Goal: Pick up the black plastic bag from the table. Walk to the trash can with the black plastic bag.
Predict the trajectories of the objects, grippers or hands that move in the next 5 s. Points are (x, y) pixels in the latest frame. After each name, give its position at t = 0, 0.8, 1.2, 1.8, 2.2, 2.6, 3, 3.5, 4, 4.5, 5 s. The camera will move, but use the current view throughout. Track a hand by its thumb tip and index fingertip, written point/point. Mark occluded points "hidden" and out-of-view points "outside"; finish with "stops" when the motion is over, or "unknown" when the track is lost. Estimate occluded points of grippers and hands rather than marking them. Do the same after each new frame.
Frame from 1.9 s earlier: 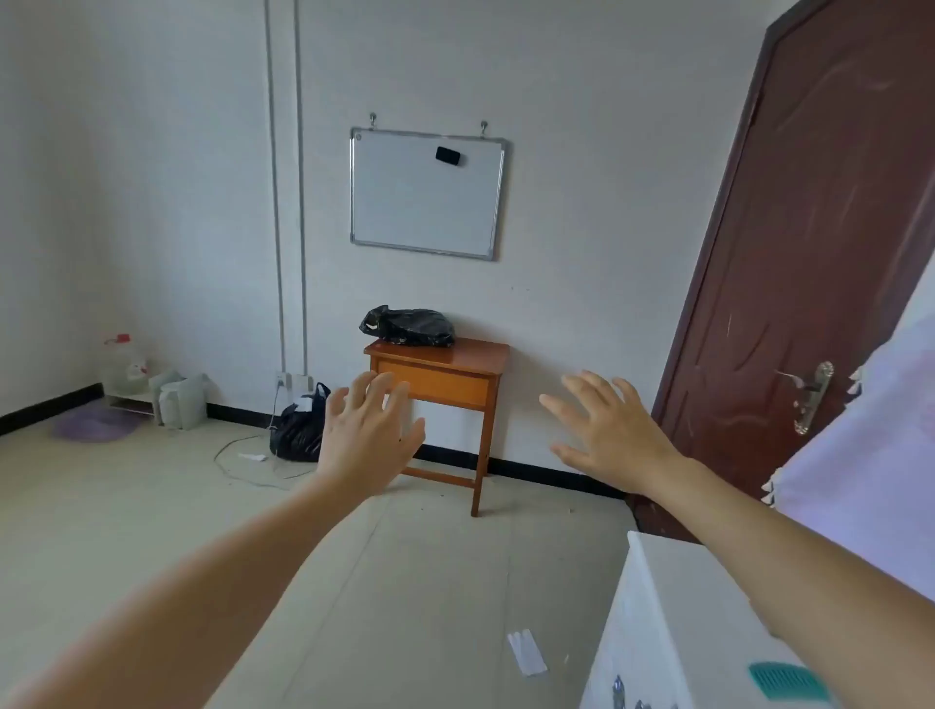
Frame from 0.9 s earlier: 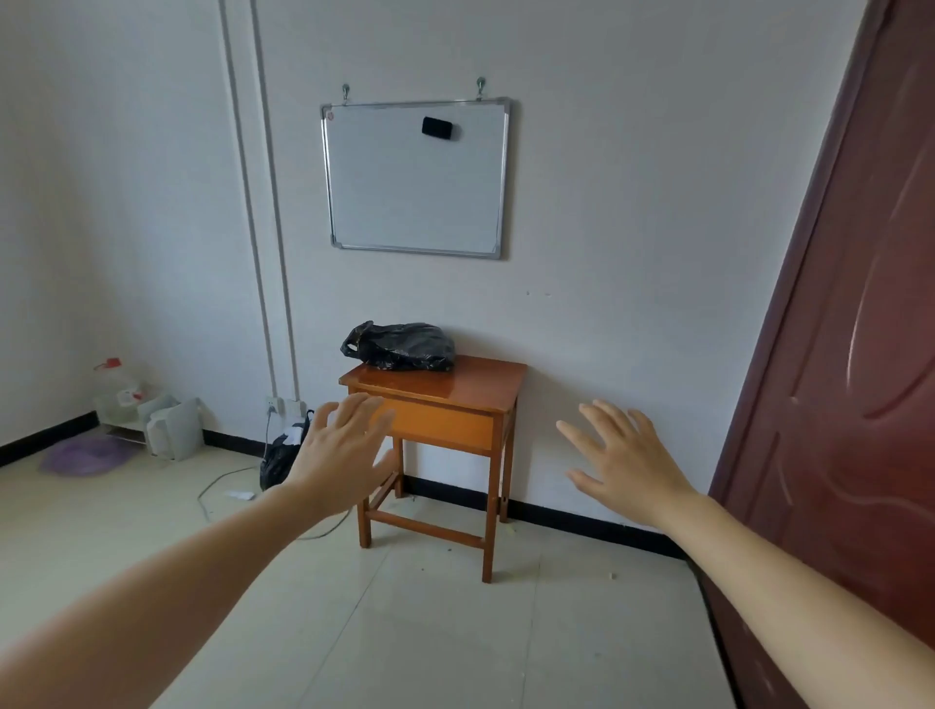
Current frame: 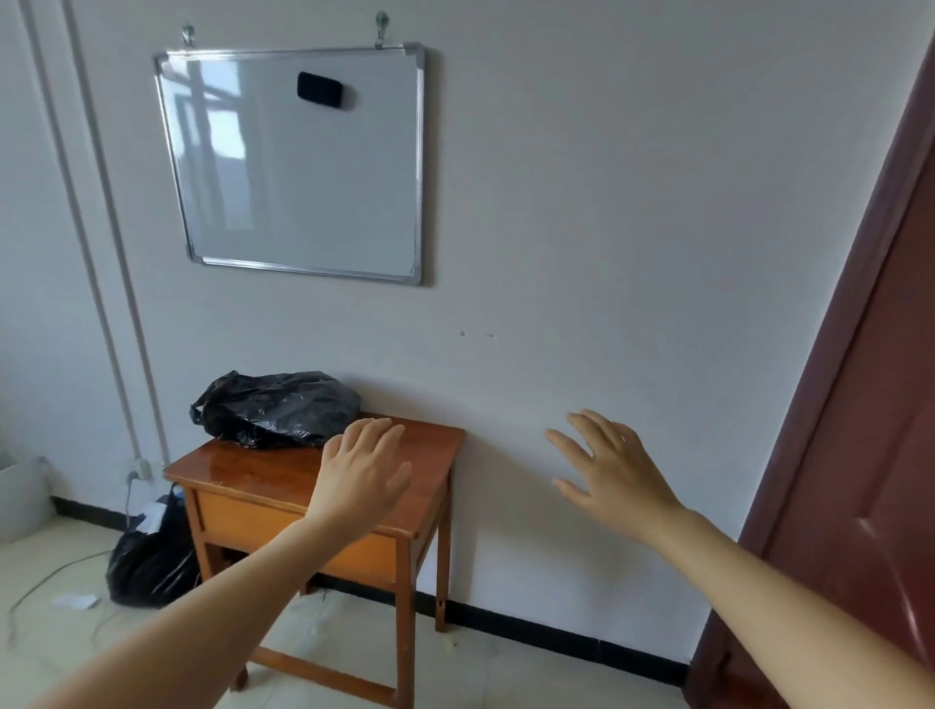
black plastic bag: (278, 408) (278, 408) (278, 408) (278, 408) (304, 430) (340, 442) (260, 464) (153, 561) (25, 630) outside outside
left hand: (406, 459)/(399, 422) (313, 419)/(305, 405) (299, 435)/(286, 429) (265, 458)/(252, 452) (333, 451)/(323, 402) (344, 455)/(344, 428) (279, 451)/(266, 427) (156, 523)/(133, 504) (2, 569)/outside outside outside
right hand: (564, 496)/(559, 447) (432, 421)/(425, 398) (385, 421)/(375, 406) (309, 447)/(284, 411) (365, 418)/(350, 422) (407, 410)/(395, 411) (335, 400)/(323, 400) (193, 459)/(162, 455) (39, 535)/(41, 539) outside outside

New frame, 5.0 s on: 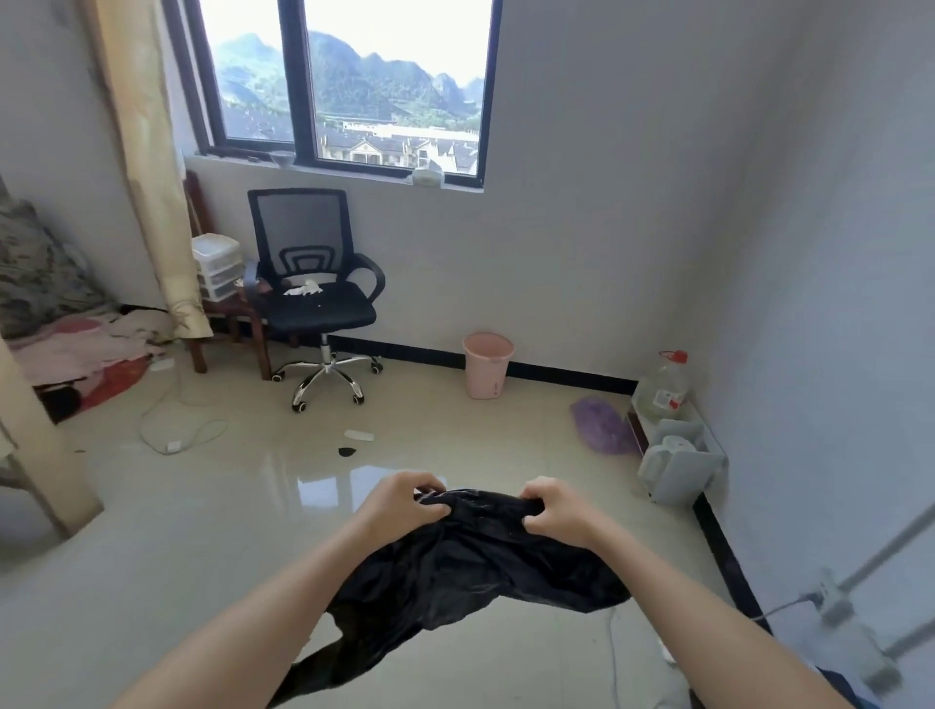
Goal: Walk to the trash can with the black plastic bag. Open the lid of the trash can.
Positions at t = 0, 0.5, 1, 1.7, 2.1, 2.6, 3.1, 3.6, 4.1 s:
black plastic bag: (450, 563) (490, 431) (457, 355) (495, 303) (487, 301) (479, 307) (479, 366) (483, 393) (484, 387)
left hand: (444, 508)/(446, 497) (487, 389)/(487, 384) (453, 324)/(452, 319) (493, 280)/(495, 277) (481, 293)/(485, 288) (467, 305)/(469, 304) (470, 363)/(471, 365) (473, 394)/(474, 386) (478, 366)/(476, 352)
right hand: (525, 519)/(520, 512) (545, 405)/(543, 402) (497, 329)/(496, 327) (526, 288)/(527, 292) (513, 301)/(512, 303) (497, 307)/(497, 309) (496, 367)/(497, 366) (497, 395)/(499, 395) (496, 363)/(493, 353)

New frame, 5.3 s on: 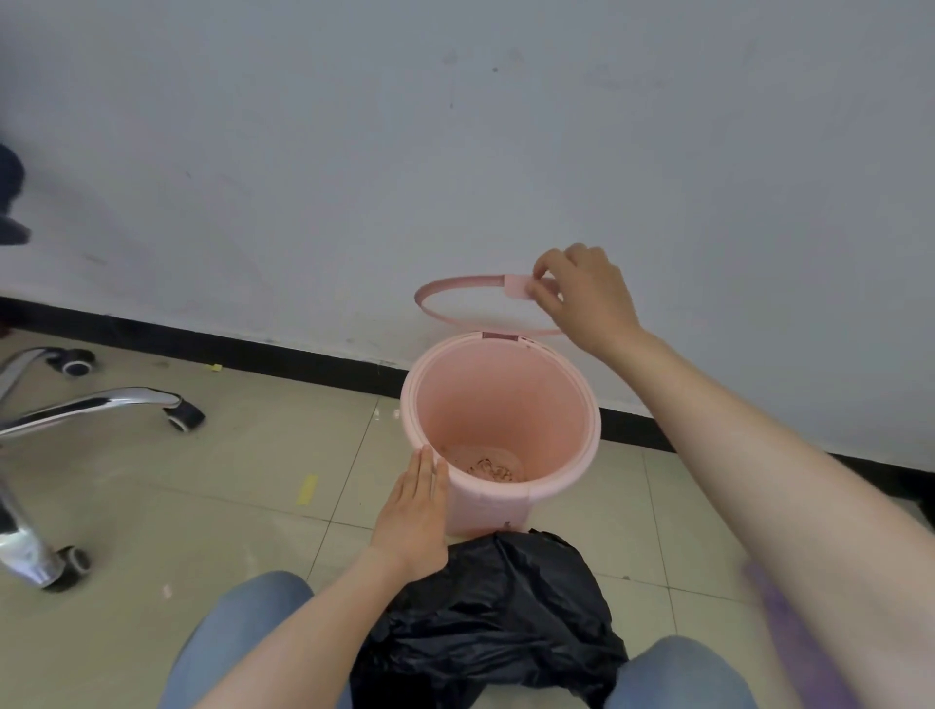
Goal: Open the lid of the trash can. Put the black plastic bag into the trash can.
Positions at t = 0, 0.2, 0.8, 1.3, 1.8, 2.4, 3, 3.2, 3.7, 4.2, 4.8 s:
black plastic bag: (489, 617) (489, 617) (489, 617) (474, 617) (481, 645) (581, 654) (767, 538) (791, 432) (525, 443) (518, 447) (507, 454)
pink ring lid: (494, 306) (498, 283) (508, 247) stops
left hand: (436, 525)/(435, 450) (431, 522)/(437, 448) (434, 526)/(435, 452) (474, 657)/(452, 565) (476, 638)/(477, 644) (574, 617)/(587, 601) (722, 499)/(739, 476) (771, 391)/(791, 354) (567, 430)/(553, 436) (500, 416)/(462, 371) (493, 423)/(478, 422)
right hand: (538, 278)/(541, 273) (551, 232)/(556, 230) (541, 333)/(554, 291) (501, 651)/(517, 593) (554, 640)/(555, 612) (652, 601)/(645, 592) (886, 485)/(871, 458) (930, 368)/outside (619, 395)/(605, 364) (542, 405)/(569, 364) (513, 406)/(513, 384)

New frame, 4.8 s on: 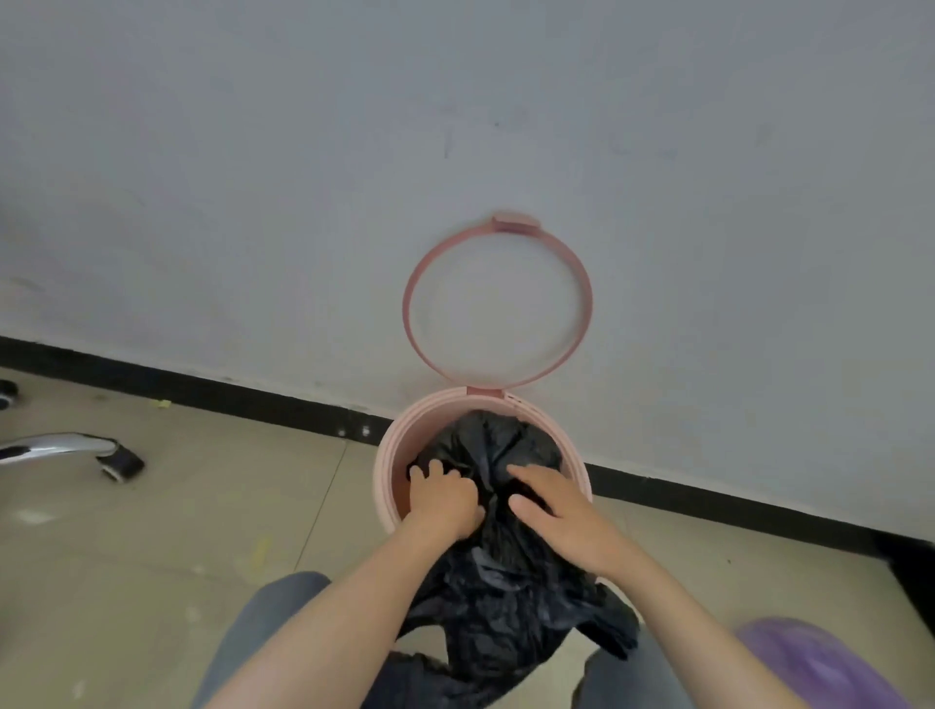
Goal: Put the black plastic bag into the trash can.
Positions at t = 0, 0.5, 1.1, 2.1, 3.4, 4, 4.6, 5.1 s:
black plastic bag: (494, 548) (468, 540) (467, 516) (502, 467) (495, 446) (509, 503) (516, 506) (503, 488)
left hand: (476, 500)/(459, 495) (422, 447)/(393, 429) (495, 503)/(421, 441) (492, 566)/(510, 495) (421, 477)/(439, 453) (454, 620)/(425, 607) (481, 646)/(479, 585) (462, 493)/(448, 430)
right hand: (503, 496)/(501, 462) (510, 486)/(505, 456) (499, 557)/(505, 569) (556, 456)/(551, 437) (572, 453)/(553, 441) (604, 591)/(602, 593) (610, 535)/(610, 510) (590, 502)/(612, 479)

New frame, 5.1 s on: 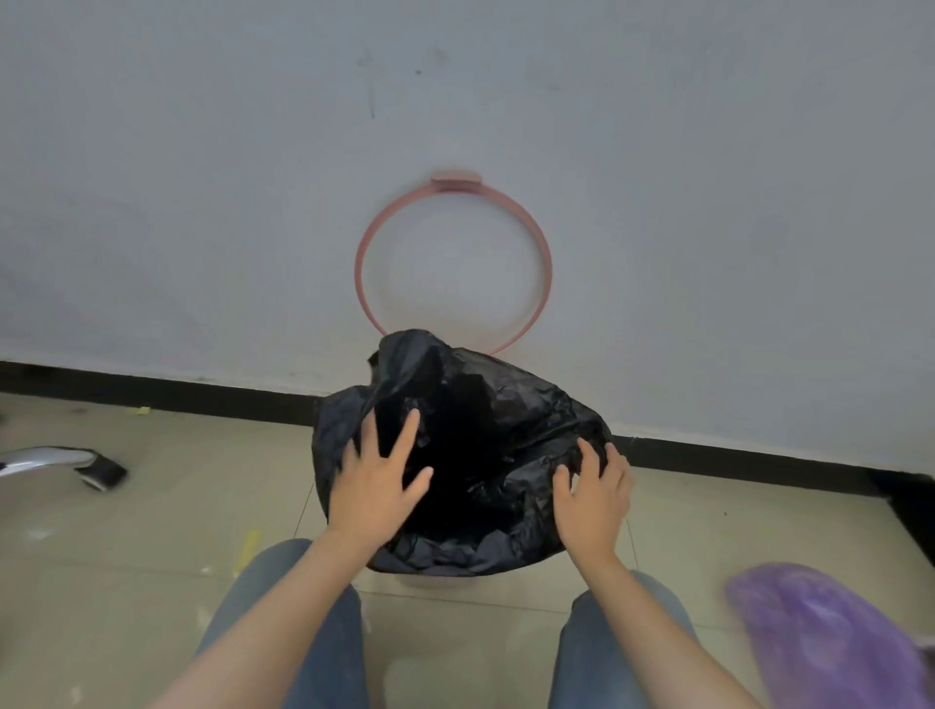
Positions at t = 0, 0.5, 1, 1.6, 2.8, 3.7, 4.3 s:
black plastic bag: (465, 456) (448, 467) (447, 459) (448, 457) (439, 457) (456, 486) (457, 492)
pink trash can: (448, 486) (448, 486) (448, 486) (448, 486) (448, 486) (448, 486) (445, 512)
pink ring lid: (453, 270) (453, 270) (453, 270) (453, 270) (453, 270) (453, 270) (390, 293)
left hand: (429, 466)/(409, 404) (388, 474)/(357, 425) (414, 504)/(392, 491) (401, 519)/(396, 502) (418, 509)/(397, 477) (331, 462)/(328, 456) (391, 466)/(360, 433)
right hand: (563, 463)/(586, 438) (559, 443)/(582, 428) (533, 472)/(565, 441) (504, 403)/(513, 408) (522, 459)/(552, 414) (396, 573)/(372, 514) (517, 431)/(523, 390)

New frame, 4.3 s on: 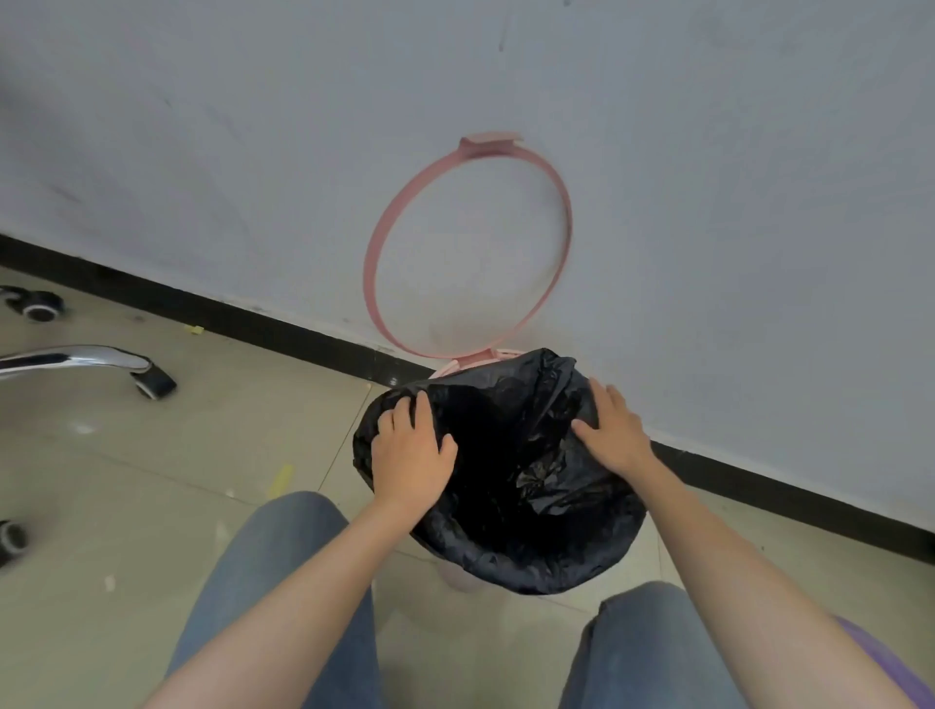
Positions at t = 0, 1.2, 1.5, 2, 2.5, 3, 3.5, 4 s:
black plastic bag: (504, 471) (495, 529) (494, 543) (498, 541) (505, 479) (509, 475) (514, 473) (512, 484)
pink trash can: (497, 490) (494, 542) (493, 556) (496, 554) (501, 492) (508, 490) stops
pink ring lid: (467, 253) (479, 280) (480, 279) (478, 281) (568, 260) (568, 261) (580, 263) (584, 264)
left hand: (445, 431)/(416, 391) (430, 395)/(432, 402) (408, 392)/(411, 398) (439, 449)/(424, 446) (424, 432)/(410, 395) (410, 440)/(395, 394) (411, 442)/(405, 393) (415, 438)/(401, 389)
right hand: (575, 421)/(588, 379) (562, 398)/(557, 406) (576, 414)/(565, 416) (559, 459)/(565, 435) (576, 436)/(594, 425) (548, 529)/(590, 537) (430, 435)/(425, 404) (528, 467)/(520, 433)

